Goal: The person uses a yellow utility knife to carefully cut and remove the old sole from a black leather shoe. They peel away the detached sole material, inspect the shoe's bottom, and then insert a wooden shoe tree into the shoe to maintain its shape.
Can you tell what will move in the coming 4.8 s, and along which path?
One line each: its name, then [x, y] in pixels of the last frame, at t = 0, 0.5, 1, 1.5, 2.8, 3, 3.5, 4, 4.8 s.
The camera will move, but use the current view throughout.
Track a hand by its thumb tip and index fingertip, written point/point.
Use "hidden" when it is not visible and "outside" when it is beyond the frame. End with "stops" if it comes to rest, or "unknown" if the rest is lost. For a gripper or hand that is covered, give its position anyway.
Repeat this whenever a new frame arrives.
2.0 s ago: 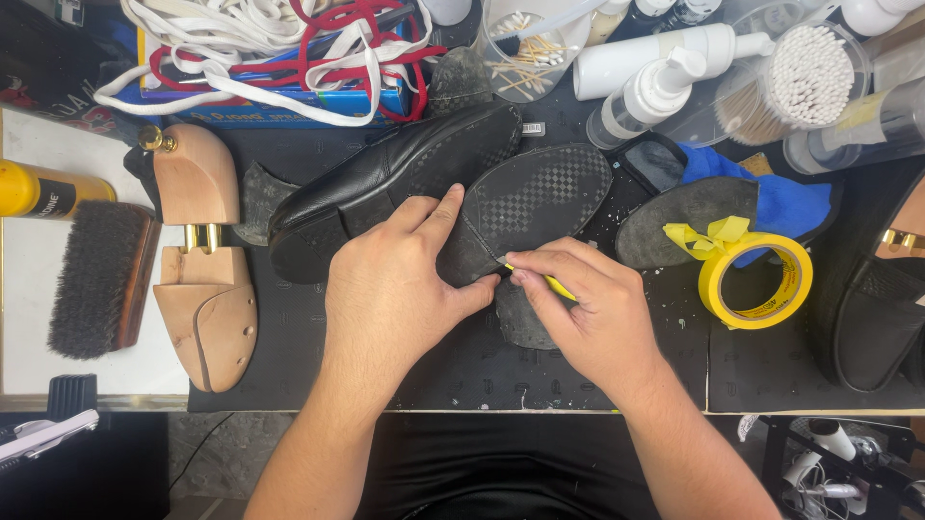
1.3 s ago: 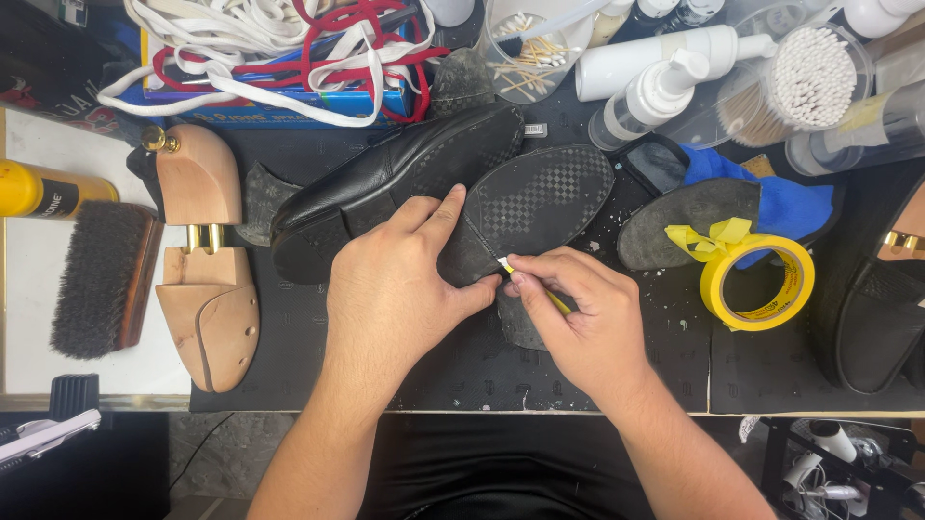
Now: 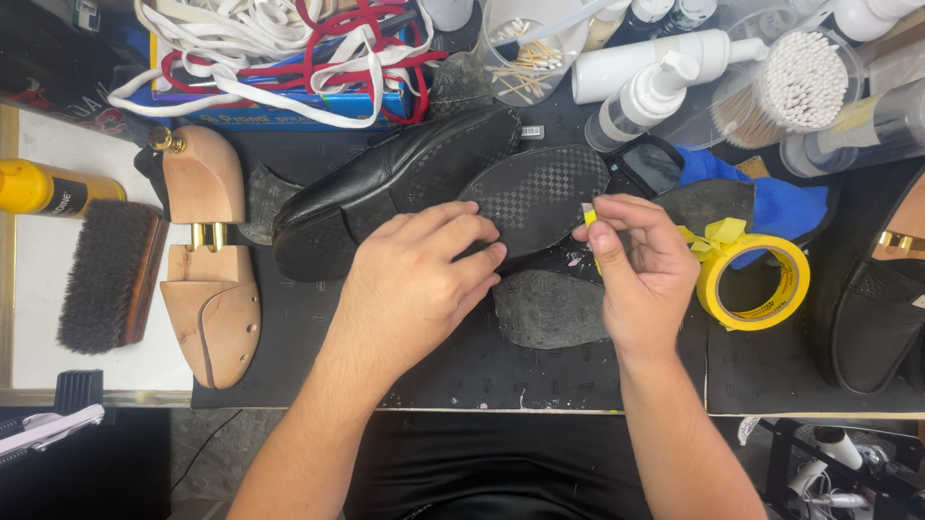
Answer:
black leather loafer: [499, 214] [510, 206] [508, 213] [507, 246] [493, 283] [491, 293] [468, 268] [446, 220] [446, 220]
black leather loafer: [393, 181] [393, 181] [393, 181] [393, 181] [393, 181] [397, 189] [375, 87] [541, 116] [593, 213]
yellow utility knife: [591, 224] [570, 224] [571, 227] [572, 254] [574, 222] [563, 229] [505, 226] [613, 209] hidden
gray worn half-sole piece: [697, 209] [697, 209] [697, 209] [697, 209] [697, 209] [697, 209] [697, 209] [743, 213] [798, 186]
left hand: [492, 277]/[494, 255] [492, 252]/[484, 242] [482, 243]/[457, 229] [477, 302]/[483, 204] [471, 350]/[449, 259] [389, 267]/[361, 204] [376, 221]/[272, 125] [487, 232]/[442, 128] [539, 306]/[498, 236]
right hand: [593, 228]/[599, 207] [575, 232]/[576, 210] [576, 234]/[576, 215] [553, 257]/[559, 232] [580, 227]/[580, 221] [562, 233]/[568, 227] [496, 217]/[505, 213] [638, 222]/[647, 199] [779, 194]/[807, 180]

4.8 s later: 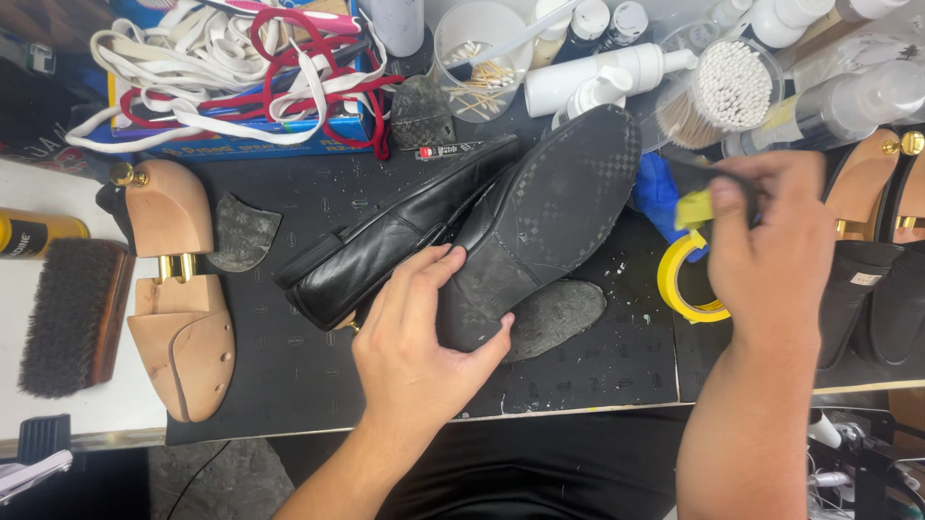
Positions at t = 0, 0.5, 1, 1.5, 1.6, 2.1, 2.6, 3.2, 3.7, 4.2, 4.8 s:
black leather loafer: [538, 224] [537, 235] [531, 248] [520, 240] [520, 240] [519, 243] [532, 258] [534, 292] [526, 311] [522, 312] [601, 274]
gray worn half-sole piece: [730, 188] [639, 220] [604, 243] [601, 248] [601, 248] [597, 247] [594, 234] [547, 212] [534, 251] [513, 245] [332, 194]
left hand: [501, 316]/[455, 251] [514, 318]/[481, 256] [514, 324]/[490, 256] [512, 334]/[528, 244] [512, 333]/[531, 246] [512, 338]/[526, 248] [514, 332]/[526, 249] [523, 305]/[492, 280] [521, 323]/[484, 230] [522, 323]/[461, 230] [291, 195]/[305, 192]
right hand: [721, 195]/[744, 181] [605, 247]/[711, 190] [559, 262]/[671, 201] [554, 272]/[690, 199] [556, 274]/[694, 199] [553, 280]/[708, 199] [553, 292]/[642, 230] [555, 297]/[615, 199] [542, 320]/[598, 196] [537, 315]/[596, 192] [612, 281]/[645, 196]

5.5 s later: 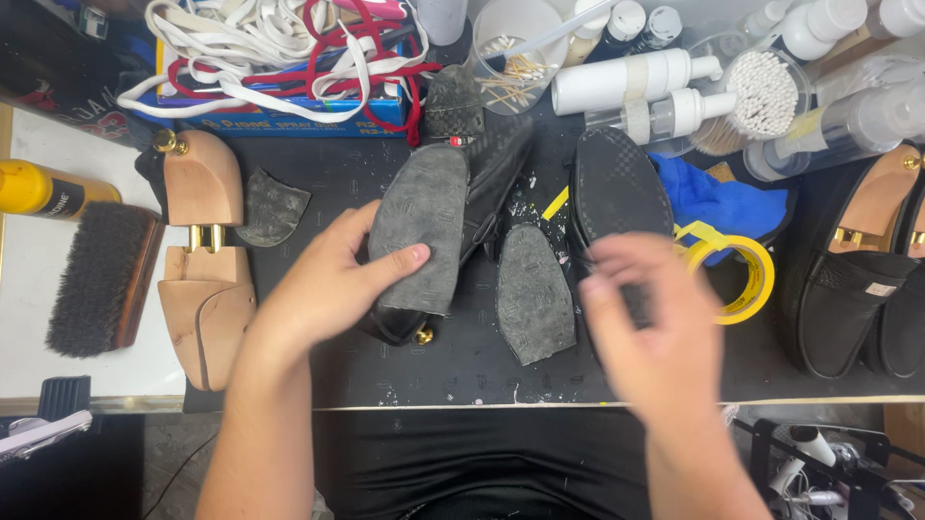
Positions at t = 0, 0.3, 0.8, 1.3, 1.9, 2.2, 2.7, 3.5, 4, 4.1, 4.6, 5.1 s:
black leather loafer: [480, 195] [461, 181] [462, 294] [460, 266] [467, 253] stops
gray worn half-sole piece: [421, 228] [446, 278] [448, 193] [454, 179] [449, 178] [453, 182] [452, 183] [444, 182] stops
left hand: [424, 253]/[420, 217] [433, 305]/[435, 293] [422, 213]/[440, 200] [438, 224]/[422, 205] [443, 228]/[428, 216] [451, 233]/[433, 219] [453, 234]/[430, 229] [466, 248]/[410, 210] [466, 254]/[418, 193] [466, 255]/[420, 196] [457, 259]/[428, 199] [460, 255]/[428, 197]
right hand: [586, 290]/[597, 251] [459, 331]/[498, 229] [464, 315]/[517, 206] [503, 301]/[506, 212] [498, 227]/[497, 177] [499, 224]/[499, 171] [494, 227]/[498, 162] [490, 245]/[489, 178] [478, 253]/[476, 170] [478, 252]/[477, 169] [484, 251]/[488, 174] [488, 251]/[488, 176]

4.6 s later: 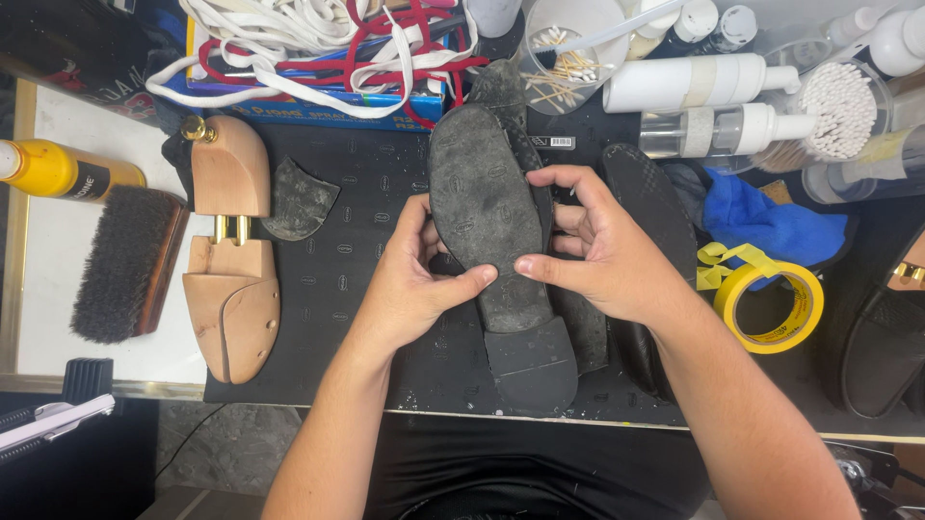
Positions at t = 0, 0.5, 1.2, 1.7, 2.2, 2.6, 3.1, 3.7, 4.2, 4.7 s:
black leather loafer: [506, 267] [507, 266] [507, 260] [482, 260] [462, 267] [488, 231] [517, 174] [539, 174] stops
black leather loafer: [662, 238] [662, 238] [662, 238] [662, 238] [652, 262] [684, 202] [628, 177] [630, 187] [634, 179] [634, 180]
gray worn half-sole piece: [483, 191] [483, 188] [379, 206] [369, 213] stops
left hand: [492, 270]/[463, 201] [497, 267]/[465, 200] [365, 246]/[338, 222] [519, 304]/[409, 209] [504, 307]/[433, 199] [522, 292]/[427, 175] [525, 264]/[445, 144] [518, 287]/[466, 142] [511, 293]/[460, 158] [509, 296]/[458, 162]
right hand: [523, 264]/[531, 179] [527, 264]/[531, 180] [523, 289]/[527, 206] [602, 260]/[619, 192] [633, 314]/[720, 220] [612, 281]/[765, 192] [608, 280]/[684, 166] [634, 262]/[701, 162] stops

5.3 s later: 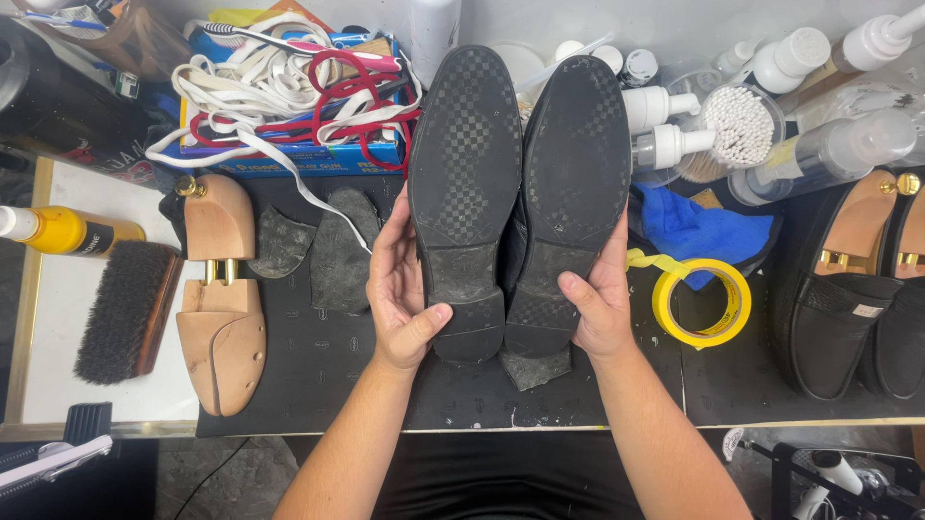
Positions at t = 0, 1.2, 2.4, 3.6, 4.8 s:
black leather loafer: [464, 202] [461, 204] [459, 206] [344, 295] [386, 317]
black leather loafer: [568, 205] [567, 206] [564, 210] [541, 216] [489, 258]
left hand: [448, 307]/[403, 199] [441, 309]/[400, 203] [426, 295]/[398, 204] [323, 338]/[321, 252] [387, 361]/[362, 342]
right hand: [561, 278]/[609, 183] [557, 284]/[610, 187] [558, 288]/[607, 187] [560, 295]/[584, 180] [500, 367]/[506, 334]

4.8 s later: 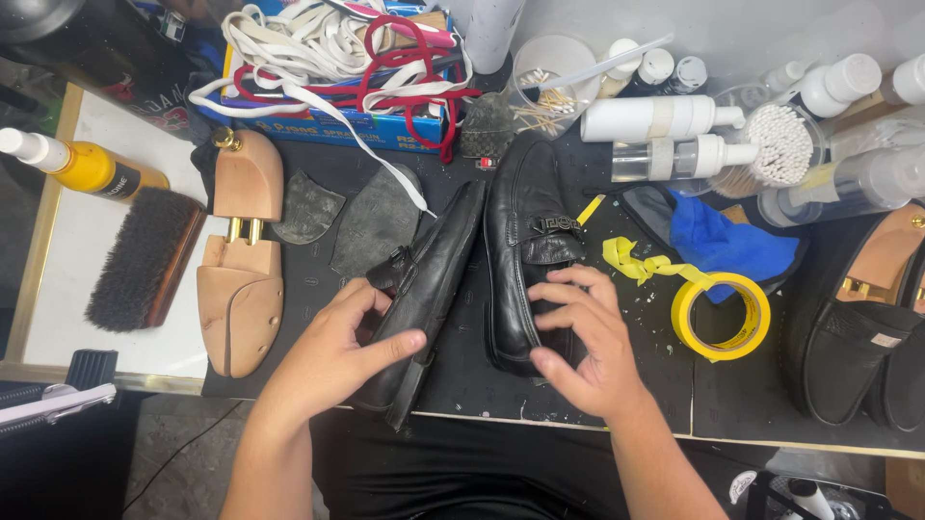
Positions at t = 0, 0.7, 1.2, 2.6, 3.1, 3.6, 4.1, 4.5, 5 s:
black leather loafer: [426, 296] [413, 298] [549, 213] [609, 247] stops
black leather loafer: [532, 248] [507, 253] hidden [477, 271] [432, 276] [445, 275] [445, 275] [436, 280] [435, 277]
wooden shoe tree: [243, 253] [243, 253] [243, 253] [243, 253] [243, 253] [221, 242] [567, 314] [591, 331] [498, 300]
left hand: [421, 340]/[392, 320] [408, 340]/[396, 314] [568, 359]/[552, 299] [447, 269]/[471, 194] [324, 287]/[222, 249] [271, 321]/[167, 268] [452, 363]/[473, 229] [415, 329]/[429, 221] [400, 334]/[423, 216]
right hand: [531, 357]/[540, 325] [473, 390]/[479, 360] [621, 381]/[608, 250] [686, 304]/[695, 261] [501, 348]/[516, 336] [522, 333]/[532, 273] [630, 350]/[629, 331] [658, 374]/[675, 363] [545, 327]/[559, 319]

